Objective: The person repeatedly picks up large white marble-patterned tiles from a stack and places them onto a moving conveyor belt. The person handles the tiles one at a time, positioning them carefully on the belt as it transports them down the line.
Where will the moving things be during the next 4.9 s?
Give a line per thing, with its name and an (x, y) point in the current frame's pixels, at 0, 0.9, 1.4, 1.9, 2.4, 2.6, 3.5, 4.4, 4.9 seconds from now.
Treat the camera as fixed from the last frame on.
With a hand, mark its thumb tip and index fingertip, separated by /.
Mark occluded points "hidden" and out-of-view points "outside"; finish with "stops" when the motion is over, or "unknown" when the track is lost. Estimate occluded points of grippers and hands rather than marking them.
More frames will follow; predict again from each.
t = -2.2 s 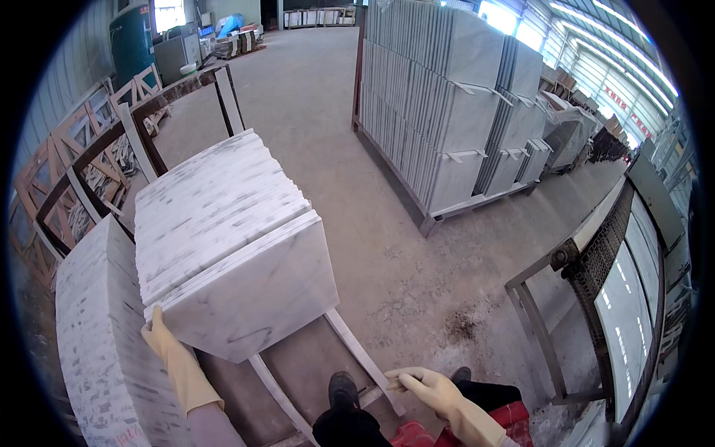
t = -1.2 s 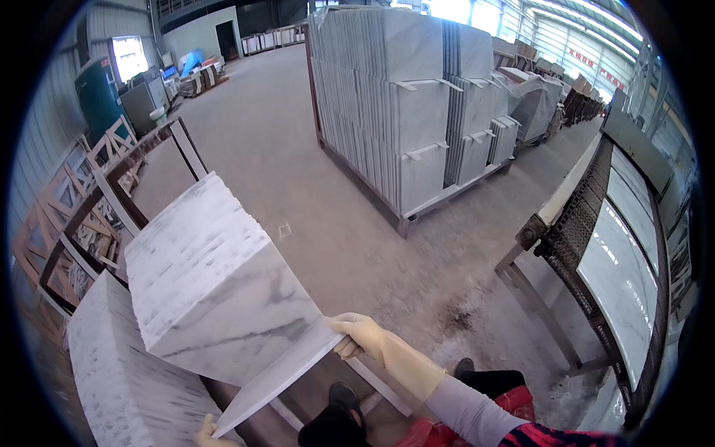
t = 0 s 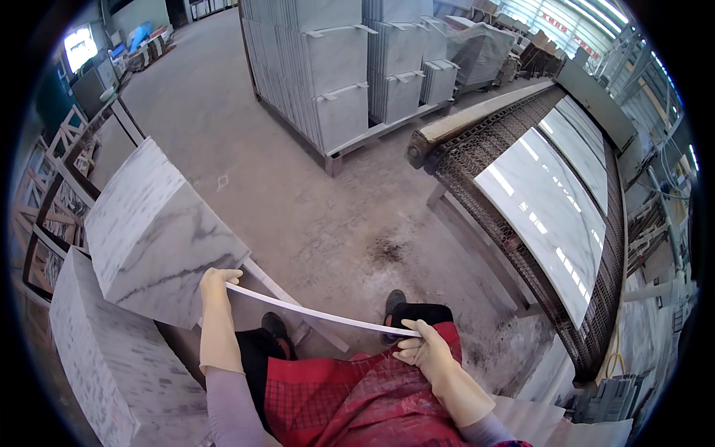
white marble tile: (318, 315) (325, 308) (366, 315) (370, 310) (369, 316) (357, 315) (341, 312) stops
left hand: (239, 273)/(229, 276) (229, 254)/(232, 258) (239, 255)/(245, 255) (240, 254)/(248, 257) (245, 257)/(253, 258) (240, 253)/(243, 252) (245, 256)/(254, 257) (243, 253)/(250, 255) (243, 251)/(254, 258)
right hand: (422, 324)/(405, 324) (394, 322)/(391, 306) unknown

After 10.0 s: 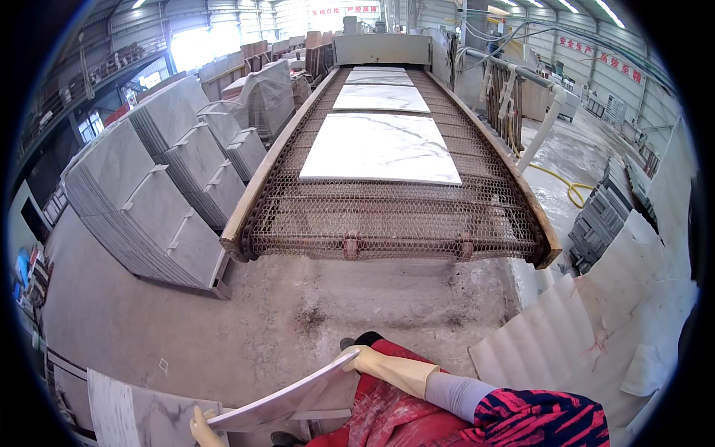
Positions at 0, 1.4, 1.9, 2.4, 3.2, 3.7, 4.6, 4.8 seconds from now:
white marble tile: (296, 402) (294, 400) (296, 398) (313, 393) (312, 353) (368, 283) (396, 210) (393, 219)
left hand: (194, 409)/(208, 407) (196, 410)/(205, 407) (197, 406)/(205, 405) (194, 389)/(202, 392) (177, 383)/(186, 386) (193, 262)/(200, 271) (287, 151)/(289, 167) (282, 152)/(284, 166)
right hand: (344, 371)/(335, 364) (343, 371)/(334, 363) (342, 370)/(334, 362) (341, 369)/(339, 367) (337, 334)/(333, 327) (452, 265)/(458, 261) (484, 192)/(483, 173) (476, 184)/(475, 172)

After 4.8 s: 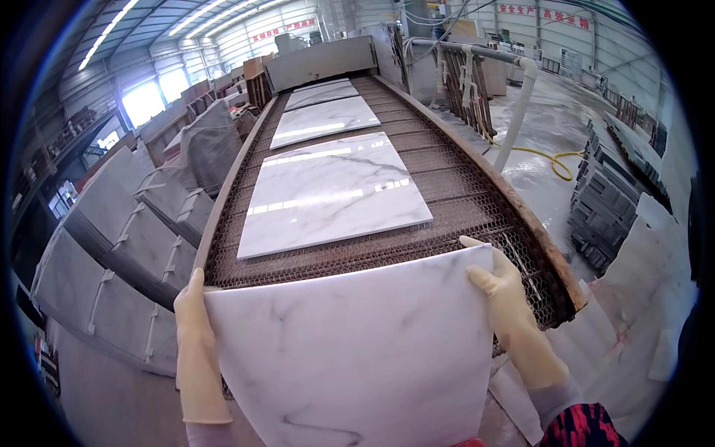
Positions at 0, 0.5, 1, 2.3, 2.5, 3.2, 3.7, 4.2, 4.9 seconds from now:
white marble tile: (357, 352) (357, 372) (352, 384) (350, 372) (354, 388) (338, 374) (336, 377) (337, 370) (337, 362)
left hand: (197, 272)/(210, 283) outside/(232, 446) outside (229, 446)/(240, 434) outside outside outside outside outside
right hand: (472, 271)/(468, 242) (452, 252)/(452, 240) (445, 318)/(444, 286) (467, 441)/(445, 433) (464, 438)/(444, 432) (473, 424)/(451, 420) (473, 422)/(452, 419) (472, 414)/(449, 411) (472, 406)/(447, 402)

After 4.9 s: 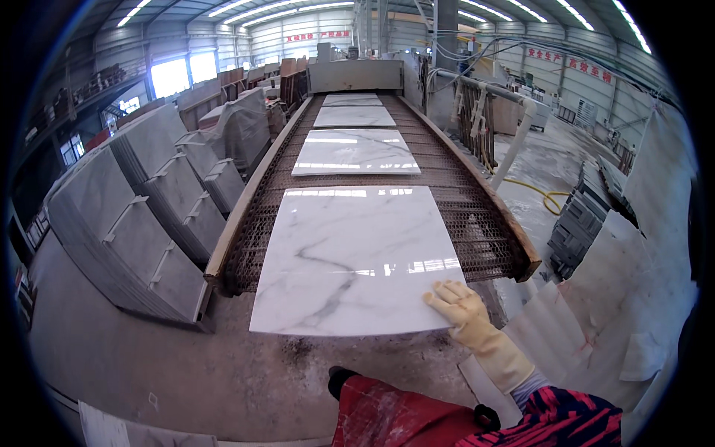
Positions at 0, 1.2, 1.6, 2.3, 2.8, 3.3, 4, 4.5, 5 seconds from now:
white marble tile: (355, 254) (353, 244) (353, 242) (354, 237) (346, 242) (341, 239) (290, 253) stops
left hand: (272, 430)/(266, 434) (274, 440)/(268, 442) (274, 442)/(268, 444) (273, 440)/(267, 441) (271, 446)/outside (275, 445)/(271, 444) outside unknown
right hand: (451, 313)/(432, 295) (448, 305)/(430, 283) (447, 298)/(430, 280) (447, 291)/(430, 272) (446, 282)/(428, 265) (446, 281)/(426, 259) (339, 343)/(306, 327) (292, 406)/(270, 399) (285, 417)/(265, 412)

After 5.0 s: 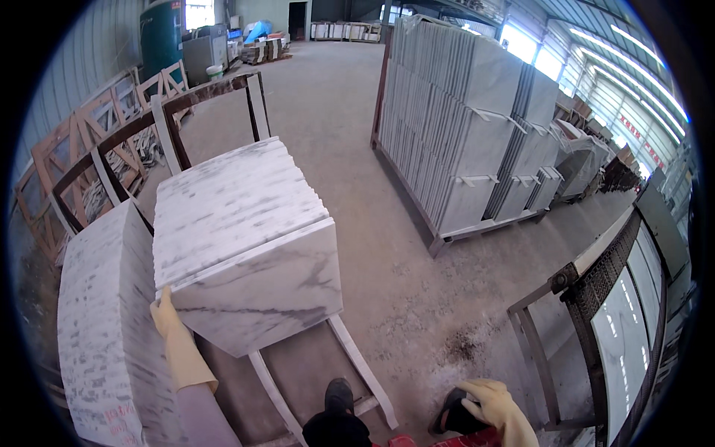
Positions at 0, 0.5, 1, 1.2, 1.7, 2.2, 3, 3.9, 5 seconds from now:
white marble tile with dark veins: (259, 291) (275, 296) (281, 297) (284, 298) (301, 327) (321, 349) (333, 357) (422, 396) (410, 416)
left hand: (167, 285)/(163, 295) (166, 288)/(162, 297) (165, 290)/(163, 300) (167, 294)/(163, 302) (167, 325)/(171, 325) (182, 363)/(182, 362) (206, 340)/(208, 343) (363, 330)/(359, 333) (334, 332)/(333, 334)
right hand: (466, 403)/(462, 384) (444, 404)/(438, 388) (436, 412)/(430, 396) (437, 414)/(430, 400) (428, 408)/(421, 391) (385, 298)/(380, 294) (427, 337)/(421, 345) (498, 426)/(490, 428) (494, 420)/(473, 425)

